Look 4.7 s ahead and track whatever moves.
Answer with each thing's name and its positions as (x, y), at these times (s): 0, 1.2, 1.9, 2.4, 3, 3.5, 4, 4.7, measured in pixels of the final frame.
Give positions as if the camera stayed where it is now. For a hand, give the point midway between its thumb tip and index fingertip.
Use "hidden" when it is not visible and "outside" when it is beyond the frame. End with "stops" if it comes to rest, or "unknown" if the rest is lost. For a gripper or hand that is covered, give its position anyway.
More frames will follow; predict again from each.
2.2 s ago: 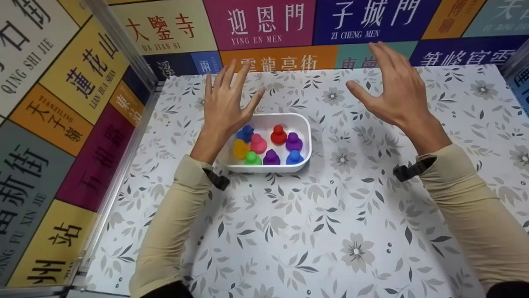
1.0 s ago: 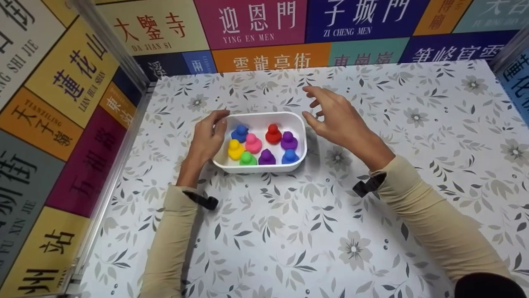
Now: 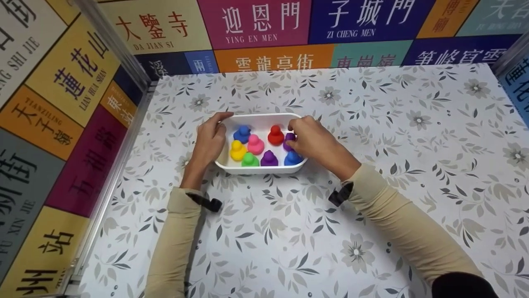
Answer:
purple rubber duck: (290, 142) (300, 127) (328, 113) (334, 113) (332, 117) (327, 123) stops
right hand: (293, 135) (306, 120) (333, 106) (336, 108) (336, 113) (333, 120) (332, 121) (333, 113)

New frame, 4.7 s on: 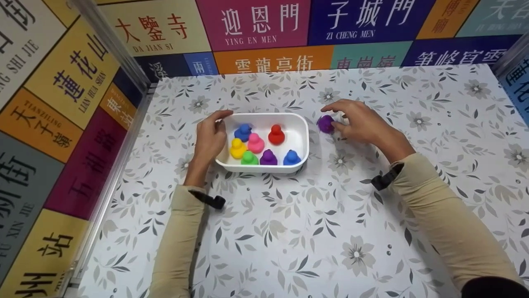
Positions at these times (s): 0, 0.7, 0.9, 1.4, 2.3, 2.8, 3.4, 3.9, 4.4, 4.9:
red rubber duck: (276, 135) (276, 135) (276, 135) (276, 135) (274, 133) (274, 133) (277, 132) (280, 133) (284, 129) (294, 122)
right hand: (332, 115) (315, 115) (307, 115) (292, 116) (281, 131) (278, 128) (281, 128) (282, 128) (289, 126) (300, 120)

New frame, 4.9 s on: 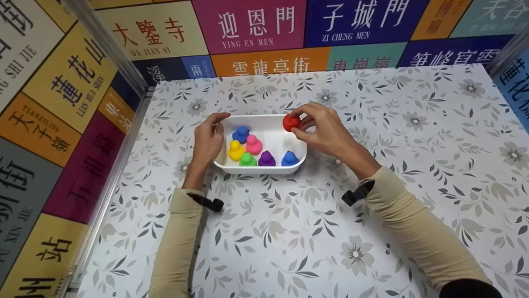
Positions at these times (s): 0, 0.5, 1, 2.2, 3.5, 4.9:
red rubber duck: (291, 123) (309, 122) (330, 117) (341, 123) stops
right hand: (297, 121) (315, 118) (339, 113) (347, 119) (348, 118) (292, 129)

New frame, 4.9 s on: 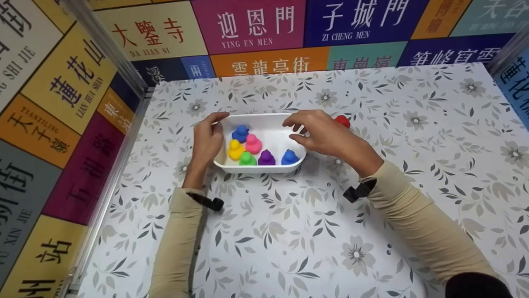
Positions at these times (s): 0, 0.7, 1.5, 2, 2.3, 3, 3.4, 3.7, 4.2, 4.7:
pink rubber duck: (253, 145) (253, 145) (251, 144) (251, 141) (252, 140) (258, 141) (261, 139) (265, 138) (276, 136) (286, 136)
right hand: (292, 129) (264, 132) (256, 134) (255, 136) (256, 136) (261, 133) (266, 133) (270, 132) (280, 131) (290, 130)

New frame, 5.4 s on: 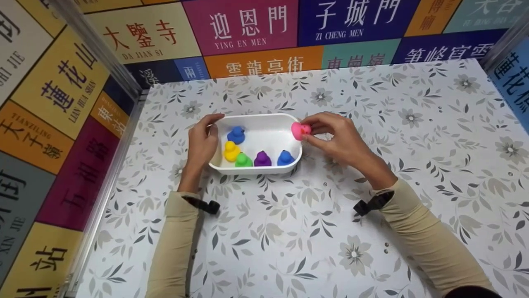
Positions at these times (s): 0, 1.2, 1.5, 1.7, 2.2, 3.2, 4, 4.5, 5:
pink rubber duck: (300, 131) (354, 117) (358, 121) (360, 124) (356, 122) stops
right hand: (308, 128) (362, 113) (364, 117) (364, 120) (360, 119) (361, 112) (333, 118) (308, 128) (289, 140)

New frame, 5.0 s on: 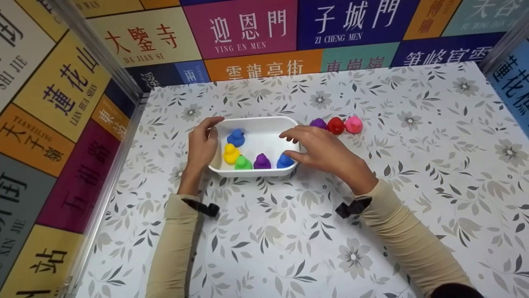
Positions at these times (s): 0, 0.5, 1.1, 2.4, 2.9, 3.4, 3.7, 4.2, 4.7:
blue rubber duck: (284, 161) (284, 161) (283, 158) (278, 146) (279, 142) (292, 142) (301, 140) (319, 137) (338, 126)
right hand: (288, 143) (284, 150) (282, 153) (280, 140) (285, 139) (297, 142) (304, 140) (326, 134) (347, 124)

